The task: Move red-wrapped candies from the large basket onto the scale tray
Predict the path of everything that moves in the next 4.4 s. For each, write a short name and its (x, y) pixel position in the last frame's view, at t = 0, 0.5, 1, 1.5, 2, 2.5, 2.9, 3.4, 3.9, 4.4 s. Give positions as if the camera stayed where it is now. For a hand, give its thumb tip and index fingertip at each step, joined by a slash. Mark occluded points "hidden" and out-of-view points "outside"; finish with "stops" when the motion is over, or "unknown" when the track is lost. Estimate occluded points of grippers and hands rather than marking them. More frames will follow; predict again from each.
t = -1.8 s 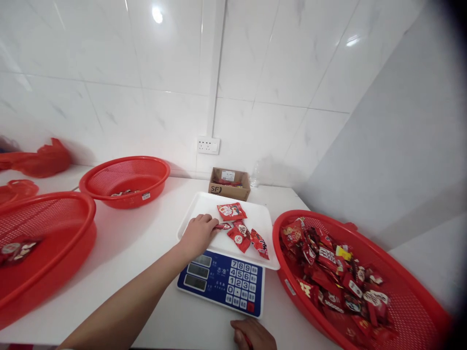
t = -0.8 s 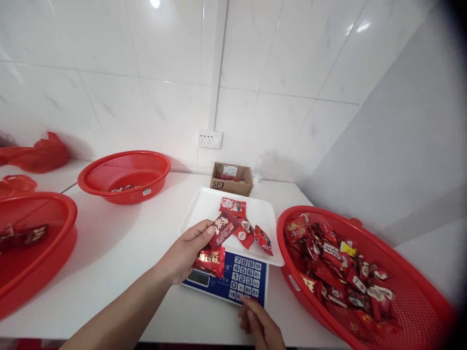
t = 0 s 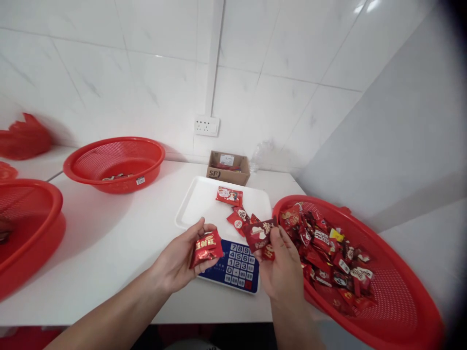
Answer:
shiny red candy with gold characters: (207, 247) (225, 195) (233, 189) (230, 198) (231, 197) (234, 195) stops
dark maroon candy packet: (260, 234) (297, 198) (270, 198) (271, 213) (274, 211) (276, 208) (275, 208) (272, 210) (275, 211) (278, 213)
small orange-red candy: (269, 253) (292, 216) hidden hidden hidden hidden hidden hidden hidden hidden
left hand: (206, 219)/(214, 227) (222, 199)/(216, 174) (232, 192)/(230, 177) (218, 185)/(217, 181) (216, 183)/(216, 178) (234, 200)/(230, 181) (235, 205)/(230, 180) (235, 203)/(229, 178) (235, 205)/(229, 177) (232, 203)/(231, 175)
right hand: (272, 226)/(264, 231) (308, 189)/(304, 184) (251, 186)/(246, 186) (244, 198)/(245, 206) (247, 198)/(249, 200) (250, 194)/(248, 201) (252, 194)/(250, 204) (242, 204)/(256, 177) (242, 205)/(253, 185) (244, 208)/(255, 195)

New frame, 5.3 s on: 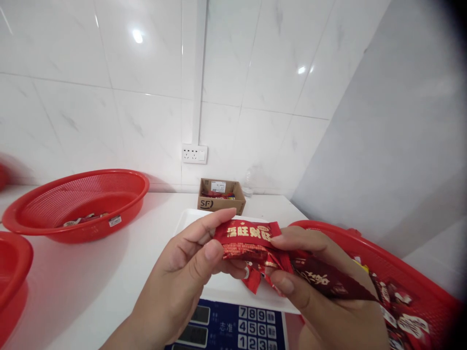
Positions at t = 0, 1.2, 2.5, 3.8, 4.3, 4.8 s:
dark maroon candy packet: (328, 279) (330, 280) (327, 271) (329, 267) (337, 276) hidden
left hand: (223, 234)/(233, 211) (226, 238)/(235, 213) (235, 247)/(228, 212) (231, 242)/(225, 217) (226, 244)/(230, 243) (222, 248)/(226, 248)
right hand: (265, 263)/(279, 249) (265, 265)/(277, 247) (270, 250)/(281, 234) (273, 239)/(277, 231) (280, 244)/(283, 251) unknown

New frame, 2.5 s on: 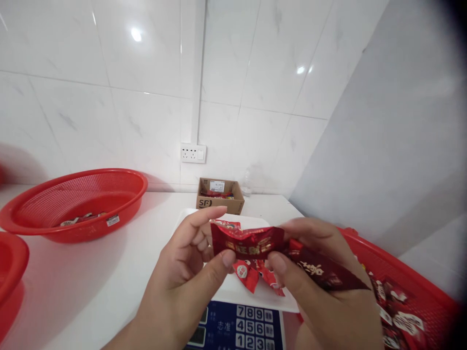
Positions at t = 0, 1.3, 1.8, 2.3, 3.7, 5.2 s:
shiny red candy with gold characters: (248, 242) (245, 244) (249, 241) (251, 245) (248, 230) (257, 236)
dark maroon candy packet: (325, 270) (327, 267) (335, 275) hidden (347, 271) (306, 245)
left hand: (233, 247)/(227, 212) (229, 241)/(223, 216) (224, 244)/(228, 243) (220, 248)/(224, 248) (222, 242)/(221, 233) (228, 243)/(226, 235)
right hand: (268, 250)/(279, 233) (272, 239)/(276, 231) (278, 243)/(282, 251) unknown

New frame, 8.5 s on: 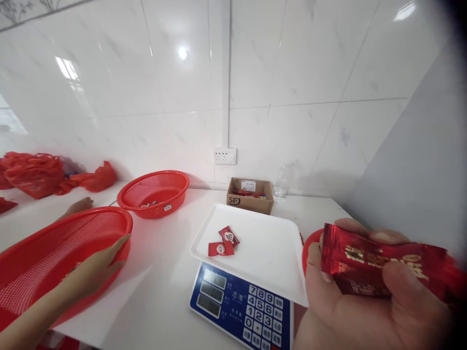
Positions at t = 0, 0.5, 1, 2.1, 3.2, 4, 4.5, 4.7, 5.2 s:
shiny red candy with gold characters: (379, 264) (363, 259) (354, 258) (259, 223) (248, 224) (239, 250) stops
small orange-red candy: hidden hidden hidden hidden hidden (260, 264) (265, 264) (269, 261) (247, 264)
red candy with round white emblem: (220, 249) (220, 249) (236, 246) hidden hidden hidden hidden hidden hidden
red plastic basket with a few candies: (116, 256) (102, 280) (106, 273) (103, 283) (53, 268) (97, 247) stops
right hand: (373, 259)/(383, 253) (350, 255)/(363, 253) (351, 250)/(348, 243) (247, 222)/(249, 212) (237, 226)/(239, 216) (261, 247)/(258, 226) (265, 272)/(260, 252) (266, 263)/(260, 258) (244, 262)/(247, 281)

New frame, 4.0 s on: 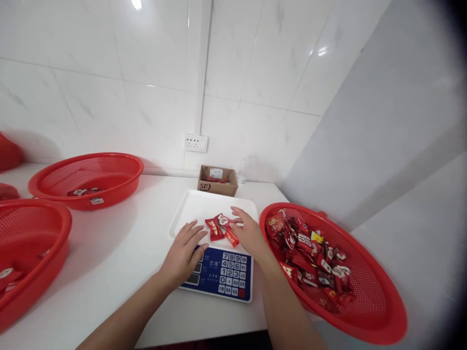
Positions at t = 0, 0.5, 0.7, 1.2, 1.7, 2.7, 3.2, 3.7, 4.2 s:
shiny red candy with gold characters: (214, 228) (214, 228) (214, 228) (214, 228) (214, 228) (214, 228) (214, 228) (208, 220) (209, 209)
small orange-red candy: (231, 236) (235, 235) (238, 233) (225, 236) (208, 254) (233, 285) (234, 253) (219, 236) (219, 236)
left hand: (204, 244)/(209, 233) (179, 243)/(186, 236) (180, 243)/(187, 237) (187, 249)/(191, 239) (206, 257)/(213, 260) (235, 290)/(233, 292) (231, 255)/(237, 249) (218, 223)/(214, 224) (206, 214)/(210, 215)
right hand: (233, 223)/(229, 207) (235, 241)/(231, 227) (236, 234)/(231, 232) (223, 235)/(225, 249) (207, 260)/(208, 283) (231, 285)/(231, 289) (247, 274)/(245, 258) (274, 290)/(267, 274) (311, 272)/(305, 269)

